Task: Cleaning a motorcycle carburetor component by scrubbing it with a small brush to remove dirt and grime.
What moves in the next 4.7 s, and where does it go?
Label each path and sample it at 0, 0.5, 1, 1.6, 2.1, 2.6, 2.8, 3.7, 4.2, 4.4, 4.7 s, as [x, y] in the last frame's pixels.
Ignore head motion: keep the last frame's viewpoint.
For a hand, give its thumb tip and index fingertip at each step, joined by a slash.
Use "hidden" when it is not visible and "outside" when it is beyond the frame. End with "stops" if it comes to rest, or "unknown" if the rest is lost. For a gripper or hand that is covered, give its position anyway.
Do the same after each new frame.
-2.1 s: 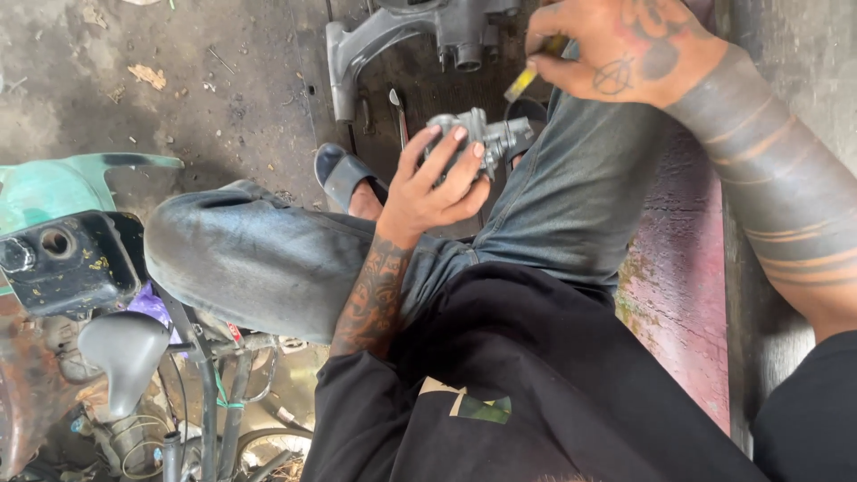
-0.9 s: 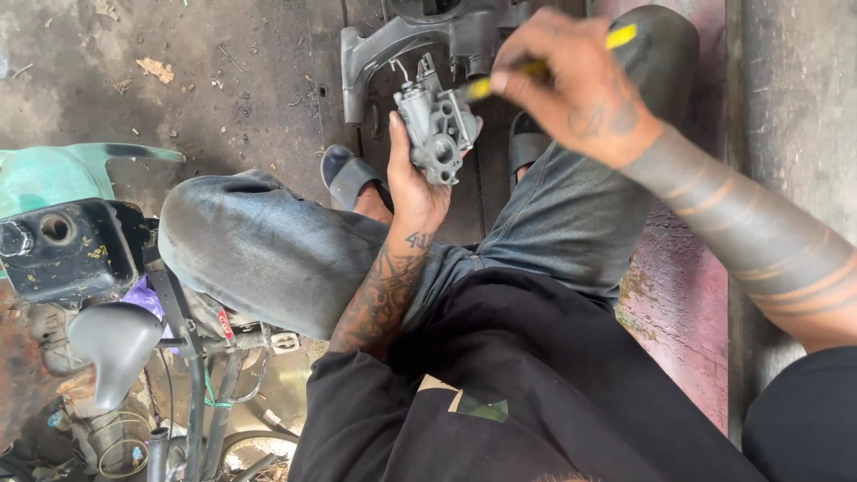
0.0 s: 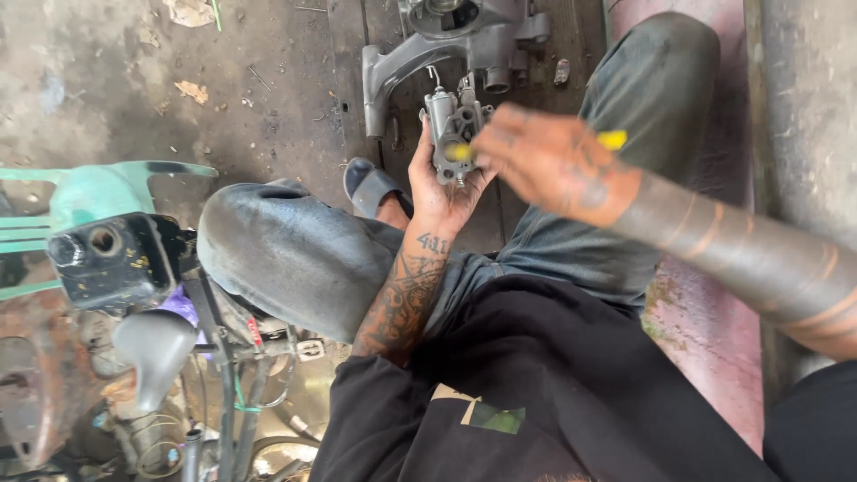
silver metal carburetor: [453, 130] [455, 128] [451, 133] [454, 140] [473, 141] [483, 166] [482, 161] [478, 150] [473, 118] stops
small yellow-handled brush: [536, 146] [516, 160] [525, 171] [545, 130] [535, 144] [549, 110] [579, 94] [579, 109] [591, 68] [593, 62] [587, 78]
left hand: [424, 121]/[471, 117] [424, 120]/[463, 114] [417, 119]/[471, 110] [427, 120]/[469, 113] [445, 121]/[481, 124] [463, 128]/[484, 134] [458, 125]/[483, 133] [445, 118]/[465, 119] [444, 102]/[450, 93] [443, 98]/[446, 89] [446, 94]/[444, 84]
right hand: [497, 132]/[489, 139] [474, 163]/[476, 161] [480, 162]/[477, 165] [487, 136]/[489, 133] [489, 157]/[474, 166] [508, 125]/[498, 132] [507, 111]/[510, 102] [513, 118]/[509, 101] [523, 90]/[520, 72] [525, 87]/[523, 60] [524, 92]/[517, 73]

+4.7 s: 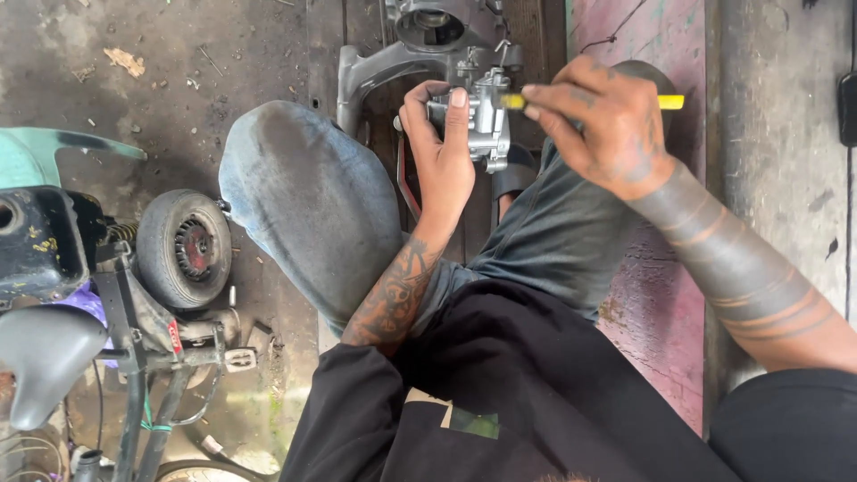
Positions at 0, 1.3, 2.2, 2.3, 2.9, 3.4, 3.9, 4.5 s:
silver metal carburetor: [481, 120] [456, 108] [469, 115] [472, 118] [480, 124] [471, 116] [475, 130] [476, 140]
small yellow-handled brush: [589, 102] [576, 111] [567, 100] [593, 71] [587, 85] [618, 91] stops
left hand: [457, 97]/[451, 88] [471, 98]/[432, 93] [436, 88]/[428, 84] [439, 88]/[442, 90] [446, 88]/[491, 93] [440, 84]/[484, 95] [447, 99]/[504, 111] [453, 111]/[506, 119]
right hand: [529, 106]/[526, 88] [510, 117]/[515, 107] [505, 126]/[508, 110] [522, 100]/[524, 81] [523, 107]/[525, 85] [542, 112]/[549, 102] [543, 113]/[548, 98] [544, 111]/[556, 107]

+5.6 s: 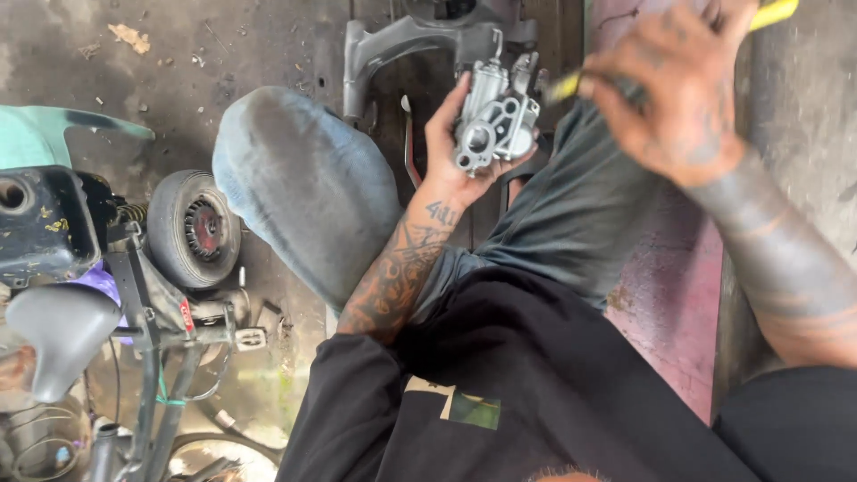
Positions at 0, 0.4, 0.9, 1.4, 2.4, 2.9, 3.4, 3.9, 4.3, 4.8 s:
silver metal carburetor: [497, 118] [509, 128] [542, 110] [529, 125] [518, 182] [506, 216] [511, 213] [510, 225] [502, 225] [516, 221]
small yellow-handled brush: [669, 50] [598, 108] [632, 83] [682, 72] [620, 182] [662, 141] [653, 151] [581, 206] [570, 206] [593, 186]
left hand: [464, 82]/[513, 98] [483, 85]/[526, 102] [509, 80]/[529, 78] [495, 103]/[513, 91] [495, 148]/[534, 155] [481, 190]/[536, 192] [481, 184]/[529, 189] [491, 199]/[515, 196] [483, 196]/[522, 202] [497, 196]/[529, 195]
right hand: [566, 100]/[574, 94] [550, 133]/[555, 125] [571, 111]/[584, 102] [621, 99]/[628, 81] [568, 194]/[587, 183] [578, 170]/[607, 167] [577, 168]/[598, 161] [526, 222]/[560, 208] [525, 248]/[552, 226] [540, 209]/[571, 194]

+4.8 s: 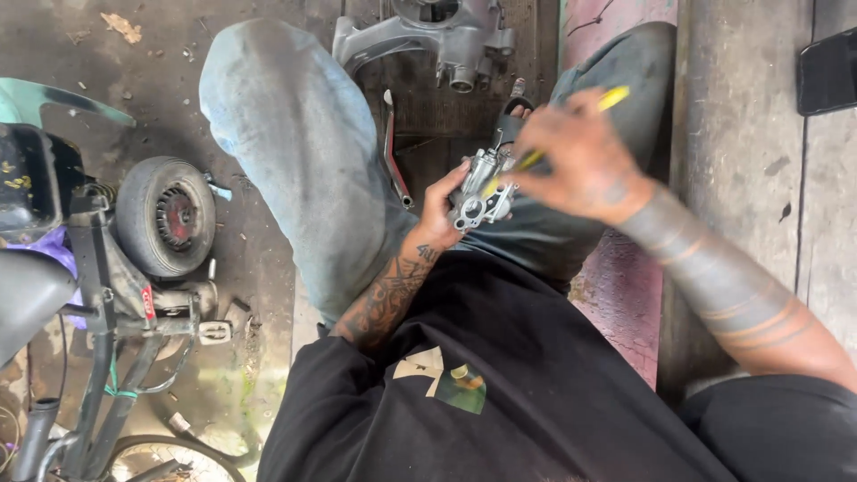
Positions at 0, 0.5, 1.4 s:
small yellow-handled brush: [553, 143] [556, 133] [571, 123]

